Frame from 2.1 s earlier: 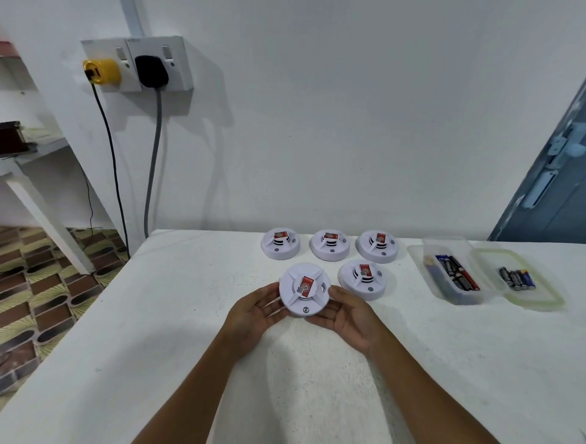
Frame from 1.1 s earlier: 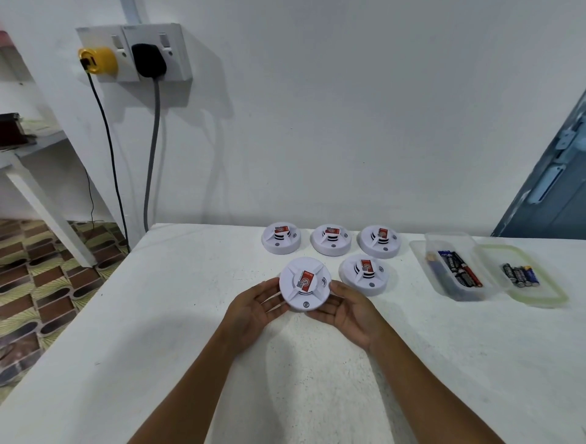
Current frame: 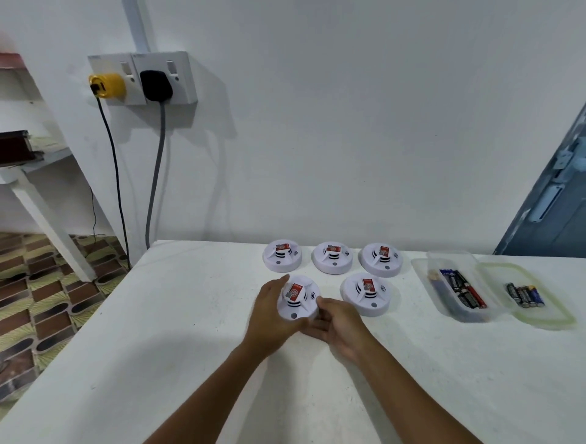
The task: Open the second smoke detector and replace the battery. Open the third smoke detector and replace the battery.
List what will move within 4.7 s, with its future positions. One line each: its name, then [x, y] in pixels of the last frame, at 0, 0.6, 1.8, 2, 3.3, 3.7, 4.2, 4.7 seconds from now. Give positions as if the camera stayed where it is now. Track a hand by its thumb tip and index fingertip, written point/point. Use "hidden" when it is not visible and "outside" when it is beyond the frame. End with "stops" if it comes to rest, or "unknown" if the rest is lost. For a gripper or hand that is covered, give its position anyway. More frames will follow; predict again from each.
white round smoke detector: [282, 255] [282, 255] [288, 252] [287, 249] [305, 241] [282, 253] [306, 253] [447, 237]
white mounting plate: hidden hidden hidden hidden [315, 237] [323, 303] [328, 347] [334, 346]
blue and yellow battery: hidden hidden hidden hidden hidden [294, 264] [317, 262] [462, 245]
black battery: hidden hidden hidden hidden hidden [289, 258] [313, 258] [458, 240]
left hand: [315, 317]/[291, 280] [320, 307]/[296, 273] [300, 252]/[281, 234] [303, 250]/[286, 238] [301, 220]/[324, 232] [266, 237]/[293, 240] [292, 238]/[317, 240] [441, 222]/[457, 226]
right hand: [315, 302]/[303, 306] [353, 308]/[373, 278] [307, 248]/[312, 225] [307, 245]/[309, 224] [309, 254]/[317, 219] [320, 326]/[326, 293] [334, 341]/[327, 317] [497, 262]/[493, 252]

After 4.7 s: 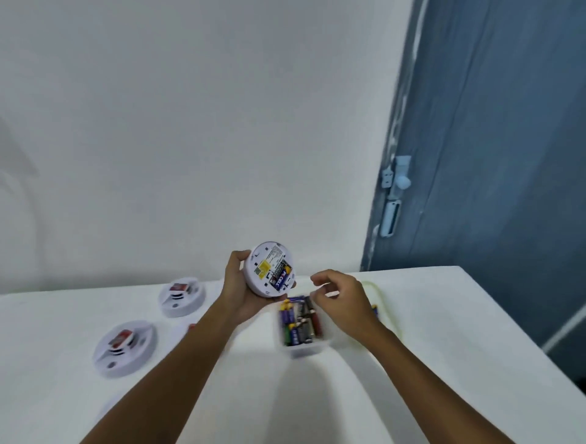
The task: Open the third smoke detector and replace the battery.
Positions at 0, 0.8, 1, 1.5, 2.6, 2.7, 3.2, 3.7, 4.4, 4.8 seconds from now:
white round smoke detector: [270, 269] [354, 275] [358, 278] [357, 276] [320, 277] [320, 277] [327, 278] [331, 277] [332, 270] [311, 272]
blue and yellow battery: [283, 277] [362, 282] [363, 288] [371, 288] hidden hidden hidden hidden hidden [383, 312]
black battery: [278, 272] [362, 277] [366, 281] [366, 278] [331, 279] [331, 278] [339, 282] [343, 279] [345, 277] [354, 291]
left hand: [255, 255]/[282, 256] [340, 260]/[360, 260] [340, 262]/[367, 261] [339, 264]/[365, 264] [305, 264]/[331, 261] [304, 263]/[332, 262] [313, 263]/[341, 266] [317, 262]/[344, 267] [318, 255]/[341, 260] [297, 257]/[319, 259]
right hand: [314, 293]/[310, 282] [370, 285]/[370, 276] [367, 282]/[374, 280] [374, 278]/[384, 278] [332, 284]/[329, 275] [331, 284]/[328, 276] [339, 286]/[343, 288] [348, 285]/[343, 288] [349, 281]/[335, 272] [350, 279]/[356, 280]

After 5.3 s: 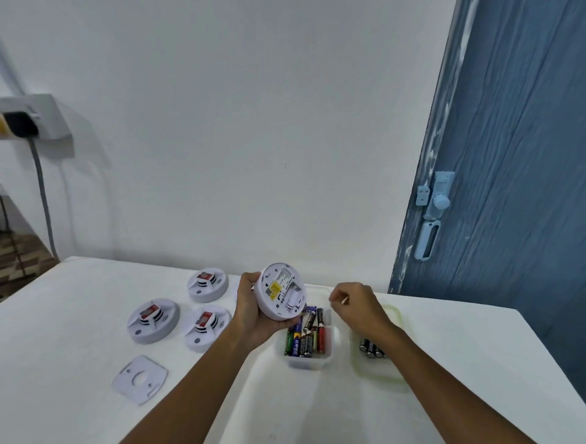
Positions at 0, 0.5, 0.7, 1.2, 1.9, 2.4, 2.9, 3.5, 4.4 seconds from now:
white round smoke detector: [280, 291] [259, 291] [258, 287] [274, 283] [274, 281] [260, 282] [254, 281] [261, 284] [266, 280]
black battery: hidden hidden [308, 305] [296, 283] [287, 291] [272, 289] [266, 288] [273, 292] [278, 289]
green battery: [288, 344] [288, 344] [288, 344] [288, 344] [288, 344] [288, 344] [288, 344] [290, 339] [294, 277]
left hand: [267, 276]/[292, 276] [247, 274]/[274, 276] [246, 271]/[273, 274] [260, 267]/[290, 271] [259, 263]/[289, 266] [243, 266]/[271, 268] [239, 266]/[267, 267] [249, 267]/[275, 269] [255, 263]/[281, 268]
right hand: [335, 301]/[328, 302] [307, 338]/[309, 334] [301, 320]/[302, 311] [294, 279]/[303, 273] [305, 291]/[294, 275] [304, 310]/[293, 309] [292, 351]/[293, 331] [288, 350]/[291, 335] [294, 280]/[290, 271]

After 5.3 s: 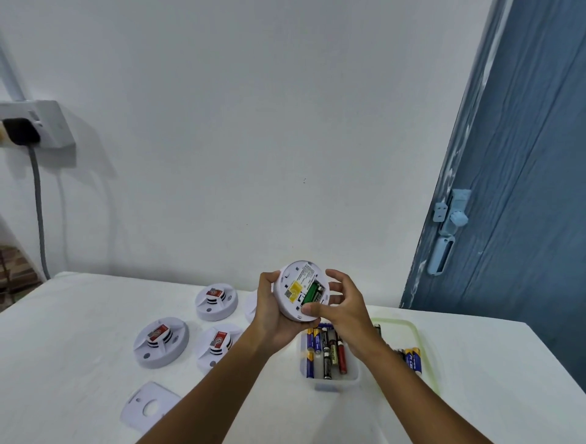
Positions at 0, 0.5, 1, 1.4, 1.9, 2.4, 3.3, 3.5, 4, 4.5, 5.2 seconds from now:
white round smoke detector: [301, 290] [305, 294] [302, 298] [306, 299] [298, 303] [301, 302] [303, 309] [306, 311] [224, 329] [80, 376] [50, 389]
white mounting plate: [151, 407] [151, 407] [151, 407] [151, 407] [151, 407] [151, 407] [151, 407] [151, 407] [151, 407] [153, 406] [121, 383]
black battery: [316, 298] [320, 301] [317, 303] [318, 314] [309, 315] [311, 315] [314, 324] [318, 325] [238, 340] [96, 384] [67, 397]
green battery: [310, 293] [314, 295] [311, 298] [312, 307] [304, 309] [306, 309] [311, 319] [315, 321] [226, 337] [64, 387] [19, 404]
left hand: [283, 274]/[313, 277] [286, 277]/[318, 279] [286, 280]/[315, 283] [289, 280]/[320, 283] [279, 283]/[313, 287] [281, 282]/[315, 287] [281, 288]/[317, 294] [285, 292]/[319, 294] [201, 309]/[245, 309] [54, 363]/[107, 353] [14, 376]/[88, 363]
right hand: [302, 310]/[322, 270] [302, 314]/[314, 278] [299, 316]/[309, 284] [313, 295]/[308, 285] [310, 299]/[305, 288] [310, 296]/[314, 293] [314, 306]/[316, 303] [319, 308]/[320, 304] [269, 312]/[264, 309] [135, 420]/[147, 387] [94, 411]/[108, 385]

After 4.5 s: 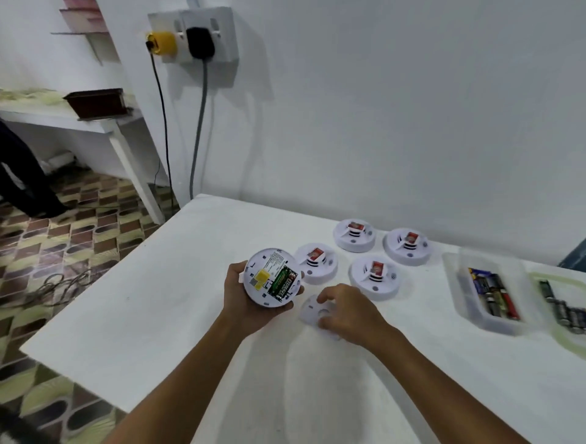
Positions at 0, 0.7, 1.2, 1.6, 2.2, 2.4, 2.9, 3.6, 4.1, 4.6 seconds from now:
white round smoke detector: [272, 277] [261, 283] [258, 288] [263, 287] [260, 288] [259, 288] [253, 285] [278, 290] [348, 290] [353, 305]
white mounting plate: [320, 314] [307, 289] [267, 284] [266, 284] [269, 285] [269, 285] [260, 281] hidden hidden hidden
left hand: [252, 263]/[290, 263] [243, 266]/[278, 268] [241, 265]/[280, 270] [243, 264]/[271, 269] [240, 271]/[281, 272] [238, 275]/[281, 274] [239, 267]/[277, 269] [280, 270]/[298, 270] [330, 288]/[331, 273] [329, 302]/[335, 288]
right hand: [319, 321]/[318, 297] [301, 306]/[306, 287] [260, 296]/[263, 268] [253, 298]/[263, 273] [256, 299]/[263, 266] [255, 296]/[268, 271] [253, 288]/[252, 269] [268, 290]/[271, 273] [362, 315]/[358, 289] [344, 329]/[363, 306]

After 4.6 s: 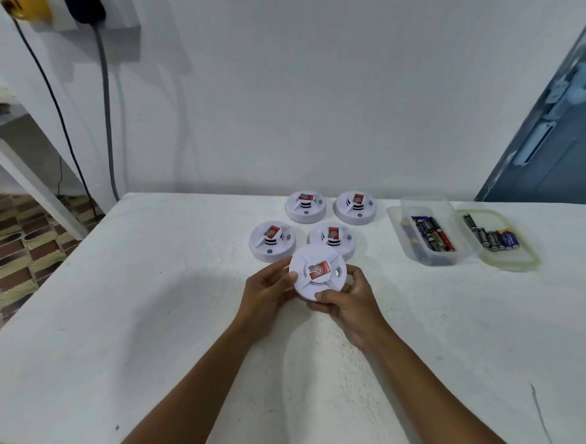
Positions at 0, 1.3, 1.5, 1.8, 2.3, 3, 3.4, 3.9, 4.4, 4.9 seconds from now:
right hand: [314, 297]/[328, 271] [316, 296]/[327, 272] [326, 278]/[324, 270] [340, 270]/[322, 269] stops

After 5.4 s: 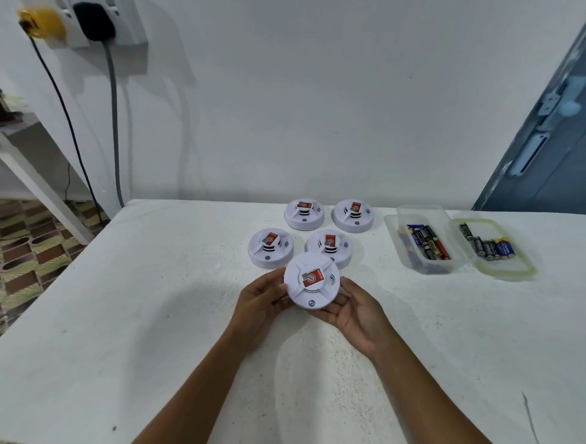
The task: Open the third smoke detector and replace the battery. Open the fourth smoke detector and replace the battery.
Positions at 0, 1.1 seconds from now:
white round smoke detector: [312, 280] [253, 209]
left hand: [286, 286]/[292, 271] [257, 224]/[255, 198]
right hand: [335, 279]/[318, 277] [256, 246]/[268, 222]

